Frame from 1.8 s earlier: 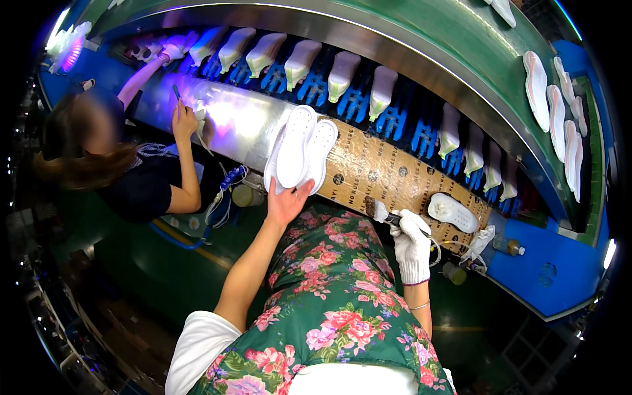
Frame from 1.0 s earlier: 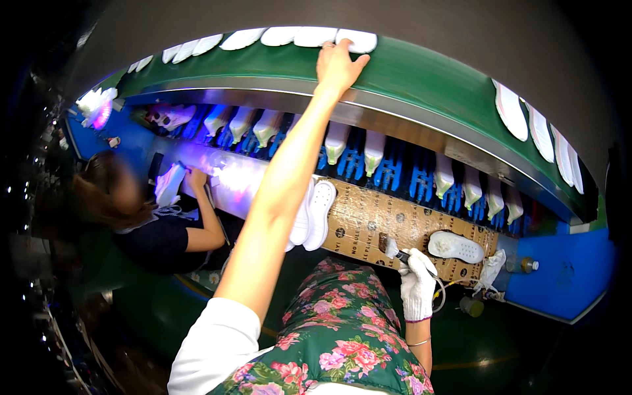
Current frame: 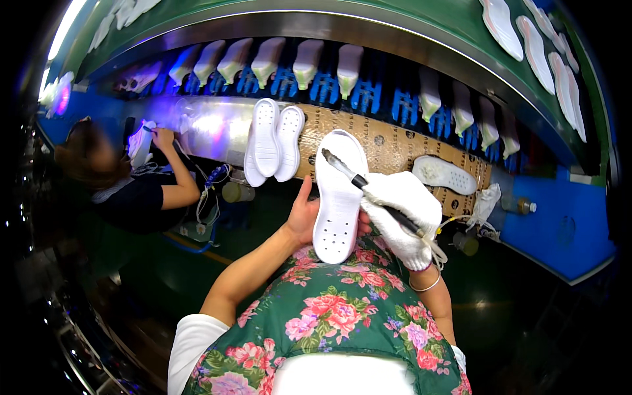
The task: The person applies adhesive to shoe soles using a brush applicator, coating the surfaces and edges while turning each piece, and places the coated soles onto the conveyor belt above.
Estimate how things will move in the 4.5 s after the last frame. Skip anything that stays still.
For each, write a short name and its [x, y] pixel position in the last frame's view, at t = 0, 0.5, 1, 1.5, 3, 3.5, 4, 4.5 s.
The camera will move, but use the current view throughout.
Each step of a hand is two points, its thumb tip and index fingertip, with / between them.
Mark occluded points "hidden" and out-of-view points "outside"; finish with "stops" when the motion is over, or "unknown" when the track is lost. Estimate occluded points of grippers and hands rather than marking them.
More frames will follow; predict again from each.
adhesive brush applicator with tube: [358, 181] [367, 178] [376, 139] [333, 177] [323, 184] [314, 198] [319, 210] [339, 187]
white shoe sole: [339, 196] [350, 173] [359, 167] [339, 164] [306, 124] [337, 130] [358, 159] [357, 158]
left hand: [301, 170]/[359, 183] [297, 151]/[368, 146] [318, 149]/[377, 147] [290, 145]/[356, 136] [255, 109]/[333, 114] [305, 95]/[364, 132] [369, 122]/[375, 151] [387, 134]/[362, 151]
right hand: [367, 202]/[370, 189] [376, 207]/[370, 193] [375, 179]/[372, 160] [352, 202]/[347, 190] [328, 219]/[320, 207] [330, 233]/[320, 218] [339, 232]/[331, 218] [350, 215]/[344, 202]

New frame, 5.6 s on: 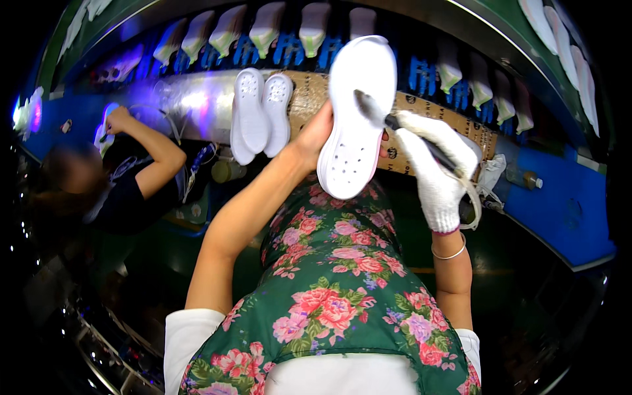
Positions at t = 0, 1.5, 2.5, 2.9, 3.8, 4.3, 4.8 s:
adhesive brush applicator with tube: [391, 120] [350, 122] [336, 145] [355, 138] [356, 161] [351, 168] [331, 178]
white shoe sole: [357, 117] [358, 113] [324, 85] [318, 82] [375, 80] [400, 96] [380, 74]
left hand: [336, 87]/[377, 105] [321, 124]/[375, 115] [281, 98]/[358, 84] [268, 90]/[353, 77] [285, 54]/[383, 67] [309, 45]/[392, 71] [302, 48]/[382, 62]
right hand: [402, 137]/[405, 121] [363, 159]/[365, 135] [354, 166]/[357, 148] [361, 173]/[358, 157] [366, 190]/[366, 177] [356, 205]/[348, 190] [346, 198]/[345, 183]

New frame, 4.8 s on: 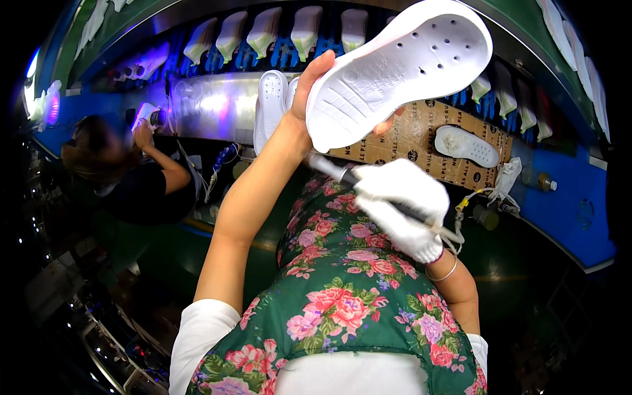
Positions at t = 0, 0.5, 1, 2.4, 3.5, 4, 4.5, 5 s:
adhesive brush applicator with tube: [349, 177] [443, 71] [452, 180] [405, 172] [406, 174] [402, 166] [428, 132] [340, 150]
white shoe sole: [397, 74] [382, 114] [369, 83] outside outside outside stops
white shoe sole: hidden hidden outside outside outside outside [182, 4] [314, 183]
left hand: [320, 48]/[399, 62] [329, 90]/[389, 102] [268, 104]/[377, 72] outside outside outside [189, 69]/[182, 61] [297, 124]/[313, 114]
right hand: [363, 197]/[362, 182] [439, 100]/[442, 84] [457, 193]/[460, 178] [414, 178]/[415, 170] [414, 181]/[416, 171] [411, 171]/[411, 162] [444, 141]/[443, 125] [356, 166]/[356, 145]

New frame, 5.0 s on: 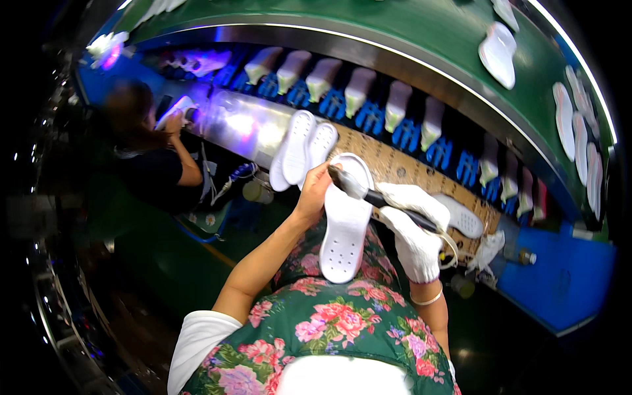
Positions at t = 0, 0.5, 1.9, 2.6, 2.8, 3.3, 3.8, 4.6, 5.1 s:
adhesive brush applicator with tube: [373, 197] [389, 181] [357, 194] [344, 216] [358, 199] [348, 209] [340, 217] [360, 201] [357, 202]
white shoe sole: [346, 217] [370, 196] [367, 157] [363, 137] [375, 139] [386, 156] [380, 181] [372, 174] [373, 168]
left hand: [333, 167]/[347, 163] [328, 169]/[387, 187] [308, 137]/[380, 169] [299, 118]/[368, 142] [314, 112]/[381, 136] [359, 118]/[397, 154] [402, 155]/[396, 177] [408, 158]/[393, 160] [403, 150]/[392, 154]
right hand: [382, 212]/[386, 196] [395, 201]/[401, 188] [359, 223]/[356, 210] [354, 235]/[351, 226] [359, 225]/[356, 212] [352, 242]/[345, 225] [354, 238]/[348, 225] [367, 222]/[364, 210] [361, 225]/[358, 211]

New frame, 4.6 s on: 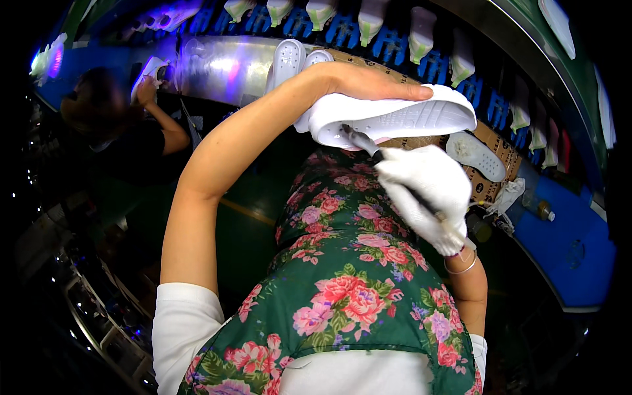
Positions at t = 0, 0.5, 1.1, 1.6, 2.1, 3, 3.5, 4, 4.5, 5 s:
adhesive brush applicator with tube: [377, 156] [373, 158] [433, 120] [405, 137] [403, 120] [376, 103] [403, 106] [360, 138] [383, 136] [350, 187]
white shoe sole: [392, 118] [394, 109] [393, 115] [397, 119] [379, 102] [386, 89] [374, 84] [368, 66] [376, 67] [418, 74]
left hand: [439, 97]/[411, 94] [429, 84]/[409, 86] [377, 77]/[416, 93] [370, 104]/[394, 103] [331, 97]/[390, 89] [340, 99]/[403, 99] [324, 82]/[393, 78] [310, 63]/[395, 68] [307, 60]/[391, 70] [318, 46]/[413, 71]
right hand: [387, 183]/[384, 170] [380, 188]/[375, 173] [444, 135]/[448, 120] [416, 153]/[421, 139] [412, 144]/[420, 127] [383, 150]/[395, 122] [392, 146]/[397, 126] [374, 164]/[374, 146] [383, 166]/[382, 150] [367, 207]/[363, 198]

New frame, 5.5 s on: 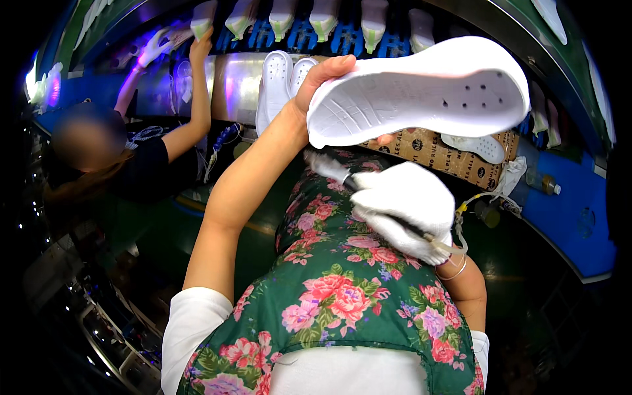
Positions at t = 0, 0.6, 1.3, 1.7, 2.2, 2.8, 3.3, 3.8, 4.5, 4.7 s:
adhesive brush applicator with tube: [351, 183] [346, 175] [445, 86] [467, 159] [428, 154] [416, 132] [396, 139] [377, 125] [358, 96] [333, 109]
white shoe sole: [417, 96] [413, 84] [392, 107] [448, 13] outside hidden hidden hidden hidden hidden
white shoe sole: hidden hidden hidden hidden hidden outside [329, 152] [350, 137] [333, 131] [336, 128]
left hand: [340, 51]/[413, 79] [327, 51]/[413, 72] [342, 82]/[403, 97] outside/[457, 8] outside outside [309, 76]/[330, 77] [303, 103]/[385, 127] [295, 102]/[375, 110] [299, 97]/[365, 88]
right hand: [366, 208]/[356, 192] [362, 198]/[358, 184] [445, 112]/[449, 98] [473, 170]/[479, 157] [436, 161]/[441, 151] [426, 142]/[429, 129] [414, 151]/[413, 130] [390, 147]/[396, 128] [366, 123]/[366, 109] [353, 133]/[346, 122]

